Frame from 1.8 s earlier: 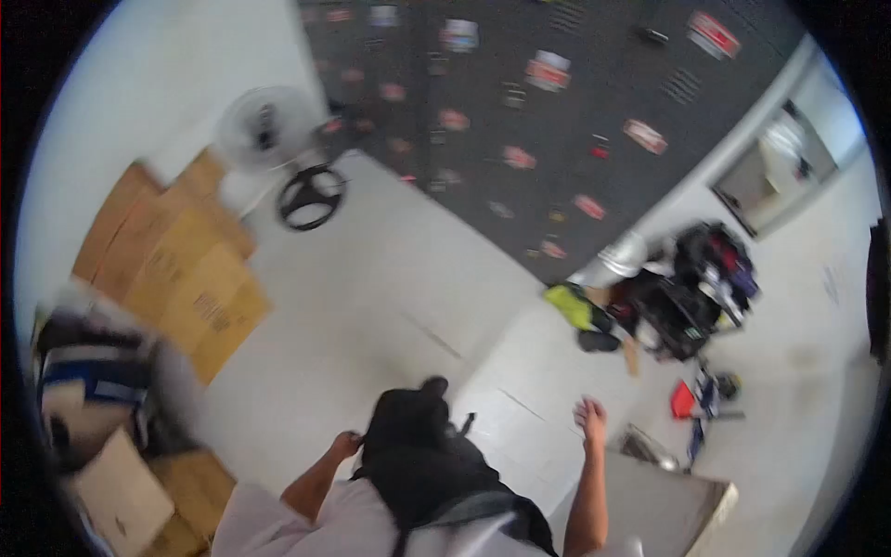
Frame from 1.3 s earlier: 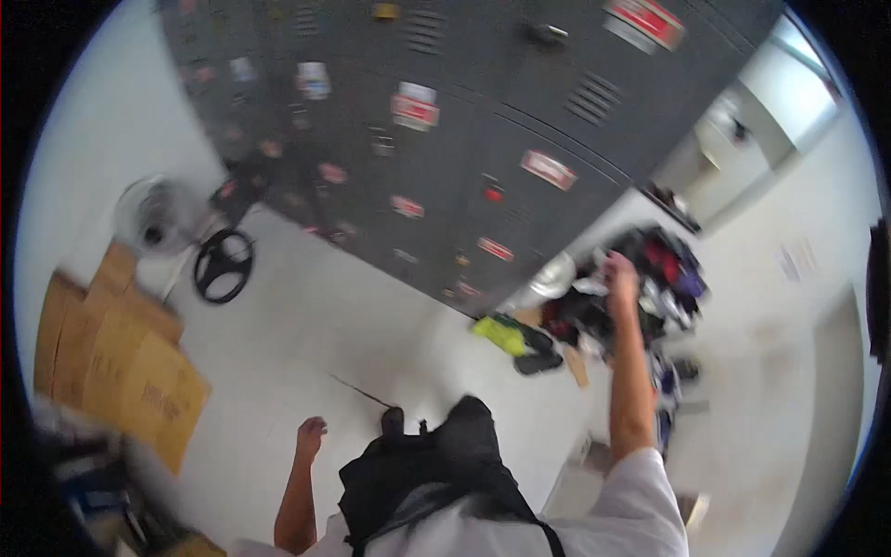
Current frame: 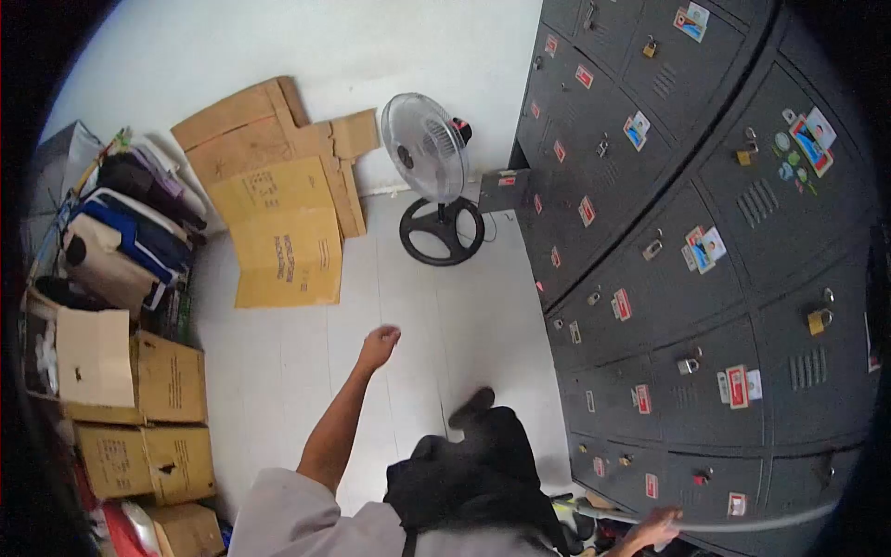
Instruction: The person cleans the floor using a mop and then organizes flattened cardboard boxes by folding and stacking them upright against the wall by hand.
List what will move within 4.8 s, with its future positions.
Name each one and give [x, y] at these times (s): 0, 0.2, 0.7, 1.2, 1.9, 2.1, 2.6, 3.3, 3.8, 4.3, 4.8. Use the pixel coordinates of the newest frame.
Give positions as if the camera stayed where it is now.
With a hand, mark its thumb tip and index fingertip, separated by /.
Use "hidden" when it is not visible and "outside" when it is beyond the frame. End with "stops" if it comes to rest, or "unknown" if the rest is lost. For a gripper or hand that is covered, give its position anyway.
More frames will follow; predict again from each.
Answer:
mop with grey handle and green head: [647, 522] [659, 437] [585, 291] [528, 279] [521, 267] [521, 261] [523, 208] [491, 263] [412, 208] [386, 204] [377, 234]
left hand: [399, 328]/[399, 328] [397, 229]/[401, 233] [423, 101]/[416, 108] [465, 117]/[456, 120] [459, 126]/[461, 124] [462, 112]/[459, 111] [449, 81]/[445, 90] [476, 224]/[466, 226] [393, 179]/[390, 175] [375, 183]/[377, 181] [367, 225]/[368, 222]
right hand: [674, 506]/[669, 507] [679, 387]/[679, 389] [581, 195]/[588, 192] [538, 165]/[534, 175] [532, 167]/[526, 174] [529, 161]/[525, 170] [570, 97]/[559, 111] [568, 94]/[569, 124] [381, 128]/[396, 127] [347, 150]/[348, 155] [311, 148]/[310, 162]

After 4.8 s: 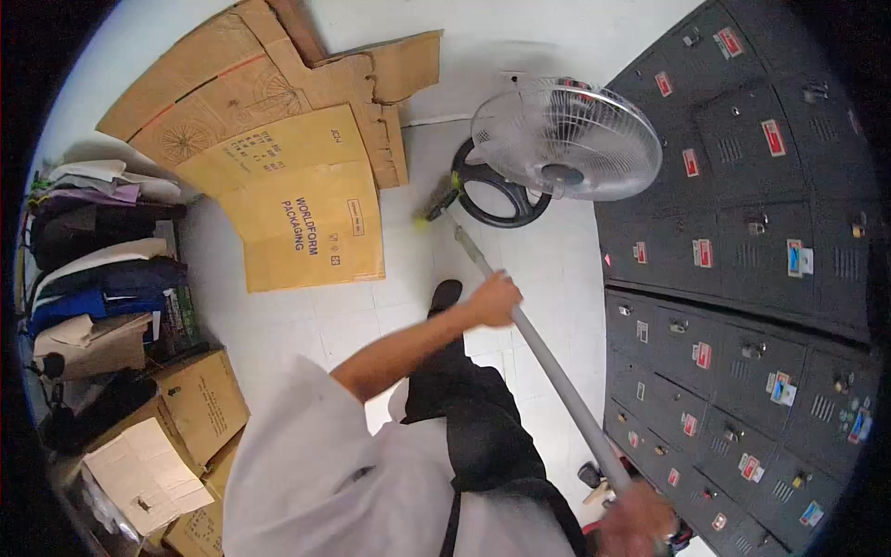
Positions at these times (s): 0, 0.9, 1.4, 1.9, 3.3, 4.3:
mop with grey handle and green head: [523, 323] [542, 349] [554, 366] [545, 270] [496, 162] [496, 162]
yellow flattened cardboard box: [299, 198] [299, 198] [299, 198] [299, 198] [284, 211] [229, 170]

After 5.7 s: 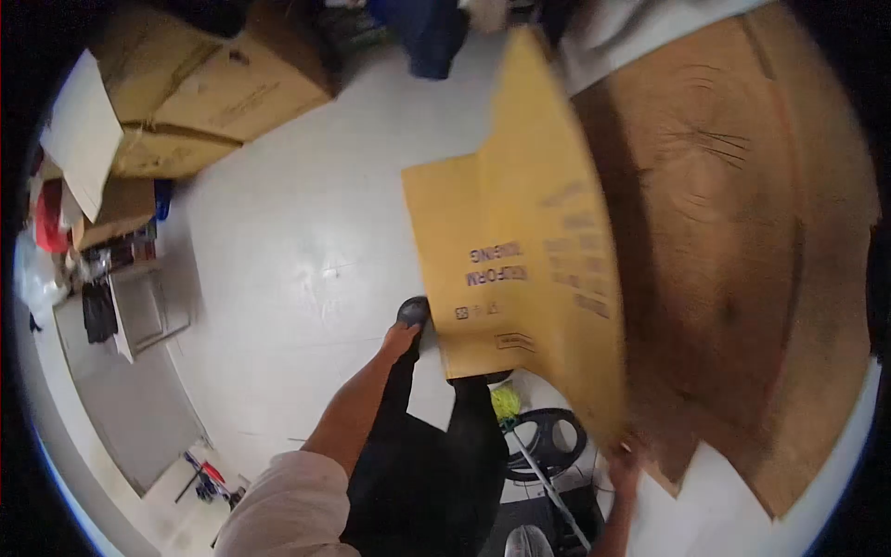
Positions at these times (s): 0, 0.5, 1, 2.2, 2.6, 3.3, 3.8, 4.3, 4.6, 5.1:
yellow flattened cardboard box: [522, 265] [543, 271] [533, 273] [516, 278] [535, 323] [566, 296] [580, 255] [608, 225] [605, 185] [612, 173]
large brown flattened cardboard boxes: [724, 265] [724, 265] [724, 265] [724, 265] [724, 265] [724, 265] [724, 265] [710, 252] [689, 226] [716, 211]
left hand: [421, 323]/[414, 325] [444, 296]/[432, 293] [446, 287]/[443, 285] [631, 383]/[636, 333] [580, 383]/[559, 367] [593, 375]/[595, 358] [623, 357]/[626, 330] [691, 316]/[672, 277] [692, 301]/[671, 264] [697, 251]/[687, 230]
right hand: [623, 436]/[624, 432] [605, 416]/[623, 411] [618, 478]/[627, 460] [577, 476]/[577, 464] [581, 534]/[578, 522] [590, 494]/[590, 482] unknown

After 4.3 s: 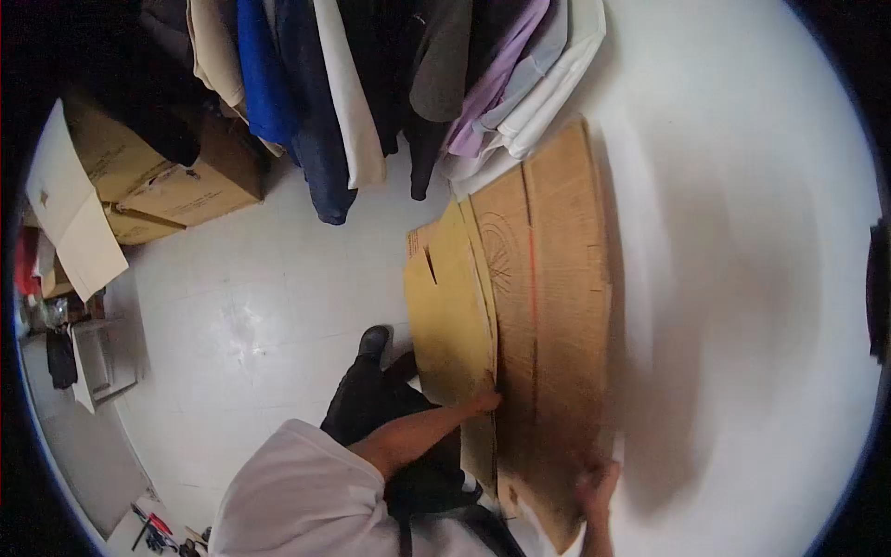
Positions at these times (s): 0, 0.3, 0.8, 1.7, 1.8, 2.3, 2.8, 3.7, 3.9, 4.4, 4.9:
yellow flattened cardboard box: [452, 327] [449, 301] [460, 281] hidden hidden hidden [459, 250] [463, 241] [455, 246] [444, 256] [448, 252]
large brown flattened cardboard boxes: [543, 334] [530, 312] [554, 281] [476, 269] [478, 280] [503, 264] [540, 245] [560, 244] [558, 239] [563, 215] [563, 197]
left hand: [501, 389]/[490, 364] [496, 381]/[485, 358] [509, 346]/[507, 330] [490, 322]/[468, 319] [486, 322]/[463, 325] [492, 274]/[473, 292] [486, 236]/[496, 259] [485, 219]/[474, 232] [471, 230]/[462, 238] [463, 256]/[456, 251] [463, 234]/[448, 220]
right hand: [583, 461]/[585, 457] [567, 463]/[567, 458] [597, 409]/[594, 407] [556, 428]/[569, 388] [561, 433]/[578, 378] [581, 360]/[597, 312] [604, 322]/[600, 337] [608, 185]/[617, 171] [607, 179]/[618, 168] [615, 241]/[624, 245] [621, 218]/[639, 215]

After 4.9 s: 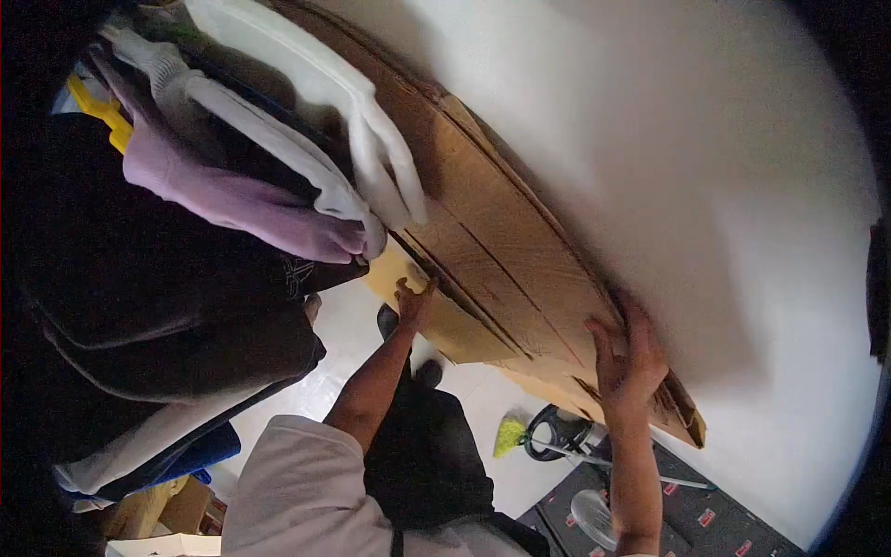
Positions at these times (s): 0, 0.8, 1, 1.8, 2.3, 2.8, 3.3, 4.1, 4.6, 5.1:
yellow flattened cardboard box: [432, 309] [395, 316] [394, 322] [475, 454] outside outside outside outside outside outside
large brown flattened cardboard boxes: [508, 258] outside stops
left hand: [432, 283]/[408, 274] [414, 338]/[374, 327] [394, 377]/[381, 372] [441, 434]/[434, 415] [485, 494]/[474, 464] [492, 492]/[485, 479] outside outside outside unknown
right hand: [602, 316]/[627, 299] [468, 320]/[484, 303] [467, 342]/[479, 344] outside outside unknown

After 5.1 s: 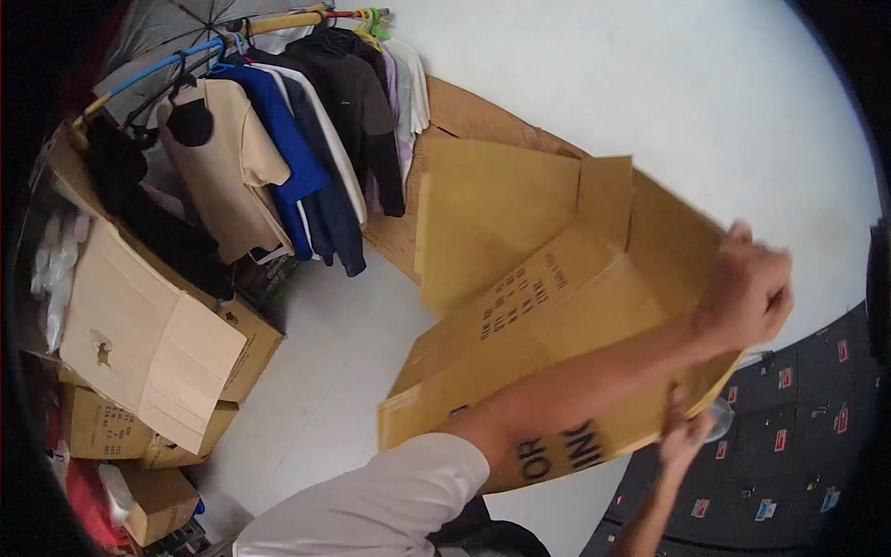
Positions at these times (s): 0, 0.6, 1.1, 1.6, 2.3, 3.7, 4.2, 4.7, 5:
yellow flattened cardboard box: [557, 313] [723, 341] [731, 409] [617, 380] [443, 322] [456, 102] [395, 84] [374, 124] [401, 165]
bunch of white, grey and lilac shirts on hangers: [404, 97] [404, 97] [404, 97] [404, 97] [404, 97] [374, 104] [350, 89] [351, 93] [355, 98]
left hand: [781, 281]/[771, 284] [517, 256]/[490, 204] [525, 356]/[525, 346] [515, 352]/[520, 345] [445, 346]/[444, 317] [376, 98]/[373, 93] [368, 87]/[361, 79] [375, 86]/[375, 79] [392, 102]/[387, 95]

